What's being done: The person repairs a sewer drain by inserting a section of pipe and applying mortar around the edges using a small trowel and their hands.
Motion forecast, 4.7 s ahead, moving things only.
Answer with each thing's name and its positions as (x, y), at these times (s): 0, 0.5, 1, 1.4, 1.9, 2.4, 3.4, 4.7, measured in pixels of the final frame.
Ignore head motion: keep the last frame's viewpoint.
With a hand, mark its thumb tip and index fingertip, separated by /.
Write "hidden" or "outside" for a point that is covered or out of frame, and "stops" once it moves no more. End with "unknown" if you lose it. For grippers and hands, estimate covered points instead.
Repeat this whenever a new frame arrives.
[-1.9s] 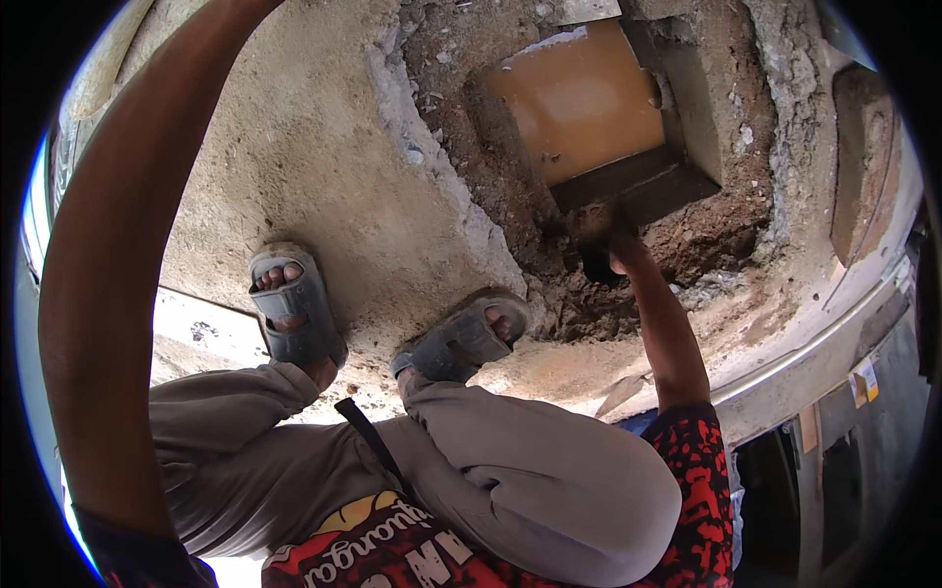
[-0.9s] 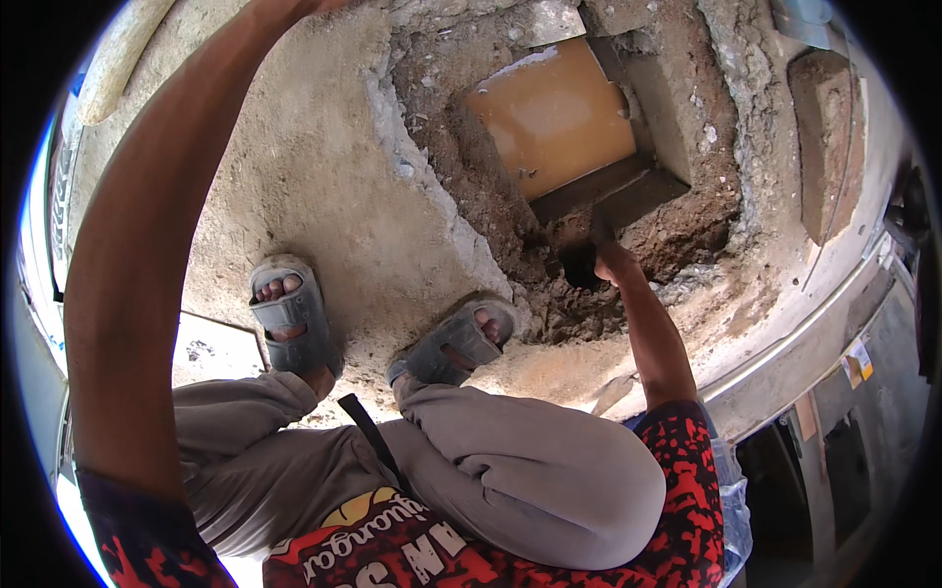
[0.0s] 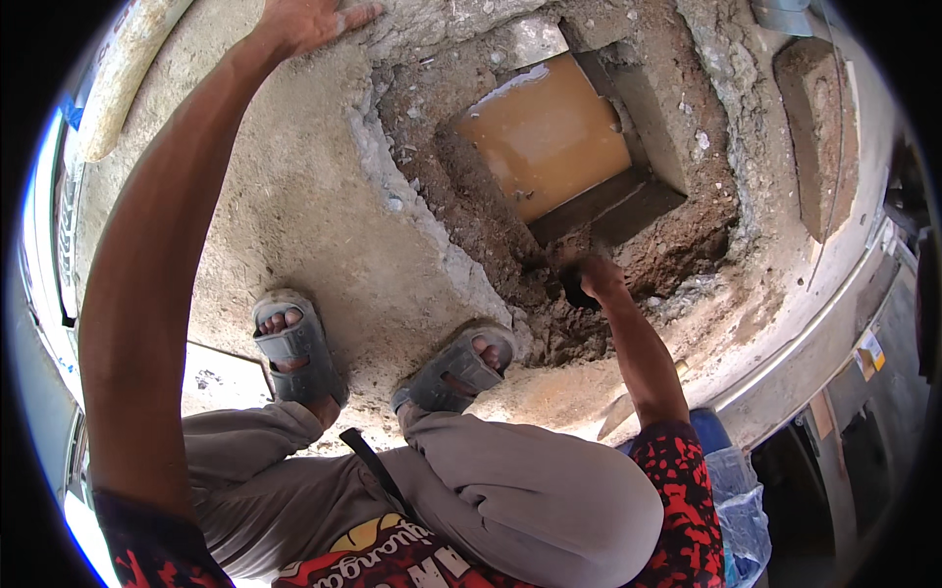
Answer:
metal pincers with black and red handles: (592, 253) (571, 267) (569, 230) (542, 220) (546, 258) (537, 242) (552, 258) (555, 262)
left hand: (368, 15)/outside (346, 15)/outside (589, 243)/(571, 239) (525, 238)/(520, 226) (536, 258)/(539, 255) (518, 247)/(525, 240) (550, 265)/(546, 251) (550, 267)/(548, 254)
right hand: (592, 269)/(591, 262) (576, 273)/(579, 273) (557, 302)/(571, 276) (713, 291)/(733, 301) (726, 288)/(734, 305) stops

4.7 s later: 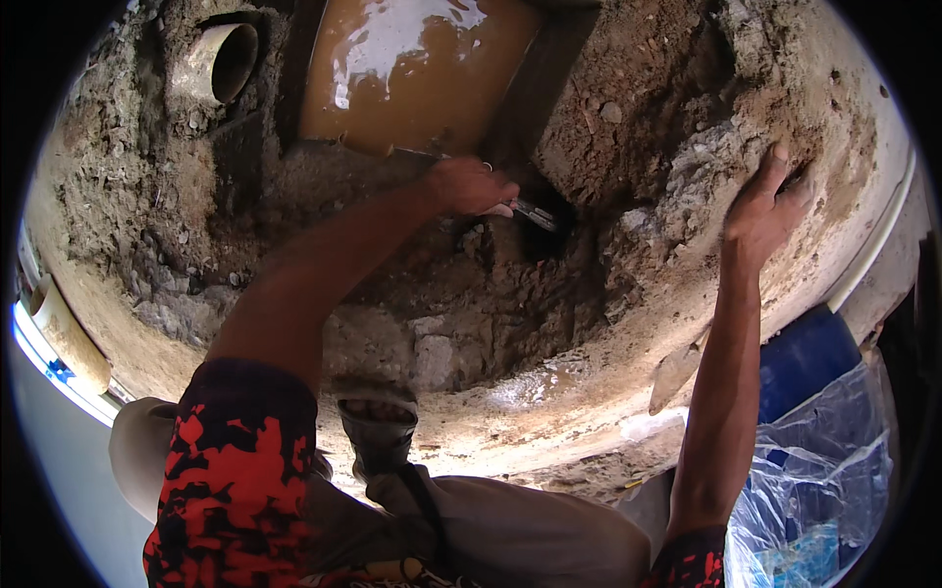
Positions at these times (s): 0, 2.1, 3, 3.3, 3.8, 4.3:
metal pincers with black and red handles: (512, 201) (520, 201) (518, 208) (513, 240) (449, 201) (436, 210)
left hand: (505, 212)/(500, 194) (523, 216)/(506, 199) (508, 222)/(494, 227) (533, 235)/(522, 247) (465, 232)/(462, 240) (423, 282)/(450, 221)

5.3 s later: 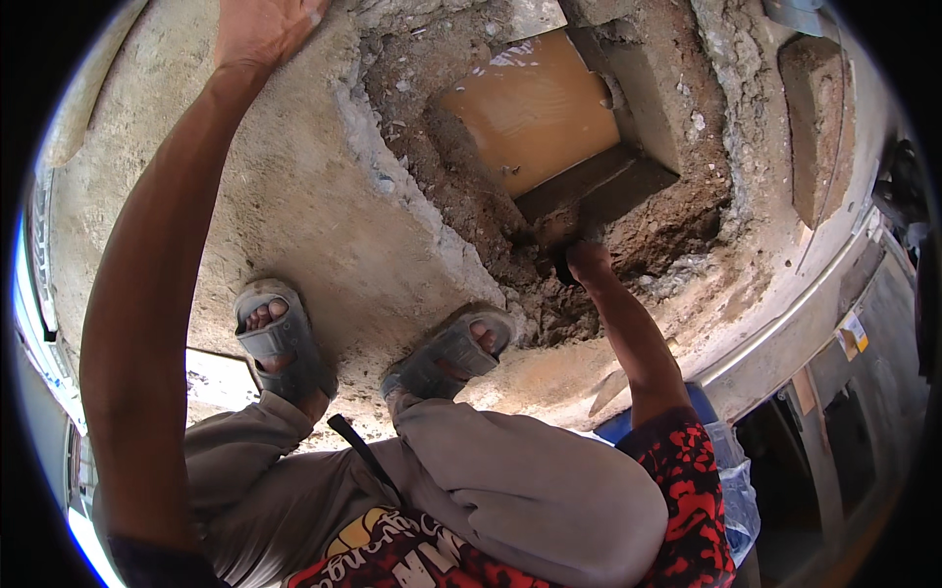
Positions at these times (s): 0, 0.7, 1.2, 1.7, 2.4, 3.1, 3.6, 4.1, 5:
metal pincers with black and red handles: (584, 240) (583, 252) (570, 237) (579, 255) (569, 248) (583, 260) (660, 226) (633, 238) (666, 264)
right hand: (577, 253)/(578, 253) (590, 263)/(591, 261) (581, 257)/(581, 252) (583, 264)/(584, 261) (580, 257)/(579, 255) (602, 270)/(602, 263) (661, 244)/(662, 241) (645, 254)/(644, 253) (667, 277)/(668, 269)

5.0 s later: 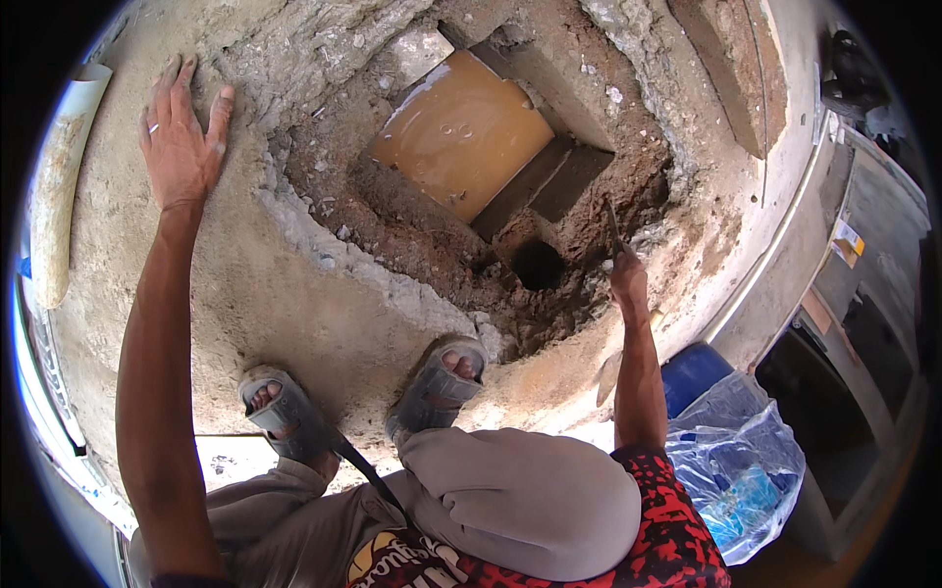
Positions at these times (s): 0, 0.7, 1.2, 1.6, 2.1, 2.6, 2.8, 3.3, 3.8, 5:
metal pincers with black and red handles: (618, 243) (593, 273) (609, 253) (563, 306) (572, 202) (548, 252) (537, 228) (546, 225) (552, 237) (556, 244)
left hand: (223, 96)/(187, 61) (226, 93)/(190, 59) (219, 101)/(185, 64) (227, 99)/(189, 62) (221, 100)/(184, 66) (218, 99)/(185, 64) (215, 99)/(182, 67) (214, 96)/(182, 66) (202, 104)/(170, 74) (228, 91)/(198, 57)
right hand: (622, 255)/(622, 246) (597, 289)/(599, 270) (609, 284)/(605, 269) (571, 319)/(569, 309) (594, 244)/(591, 228) (554, 255)/(559, 249) (545, 248)/(549, 246) (548, 244)/(550, 246) (560, 233)/(560, 230) (551, 256)/(555, 260)

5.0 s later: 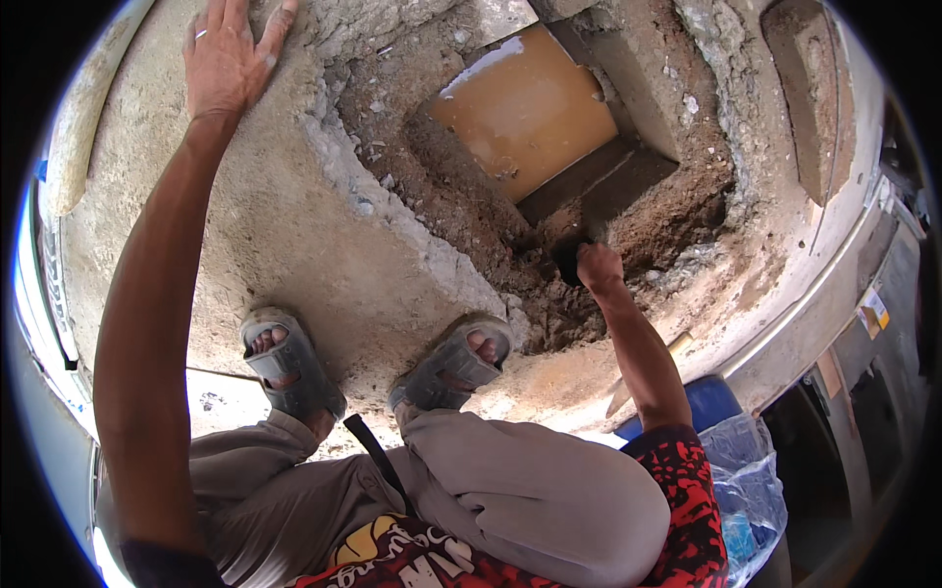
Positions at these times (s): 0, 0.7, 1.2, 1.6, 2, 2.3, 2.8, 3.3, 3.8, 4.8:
left hand: (283, 9)/outside (245, 24)/outside (254, 19)/outside (237, 31)/outside (258, 14)/outside (268, 13)/outside (271, 11)/outside (271, 14)/outside (285, 11)/outside (274, 14)/outside
right hand: (591, 250)/(594, 256) (614, 250)/(612, 249) (602, 241)/(602, 243) (608, 241)/(607, 241) (608, 247)/(608, 248) (599, 263)/(600, 259) (594, 262)/(595, 257) (588, 260)/(589, 262) stops

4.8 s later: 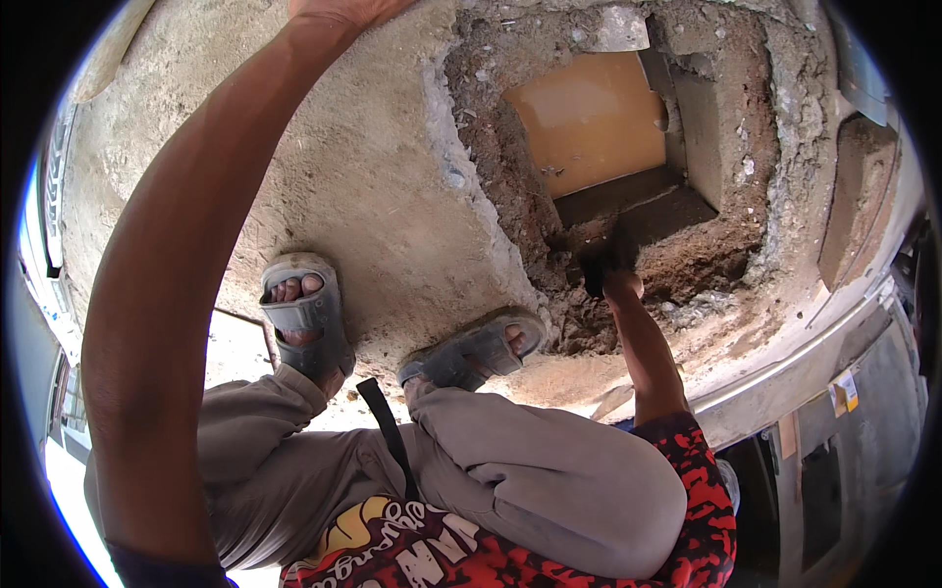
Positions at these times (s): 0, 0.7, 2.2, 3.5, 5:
metal pincers with black and red handles: (620, 256) (602, 267) (608, 261) (608, 273) (622, 281)
right hand: (604, 281)/(606, 281) (605, 289)/(609, 286) (606, 317)/(608, 314) (617, 290)/(620, 290) (629, 293)/(626, 289)

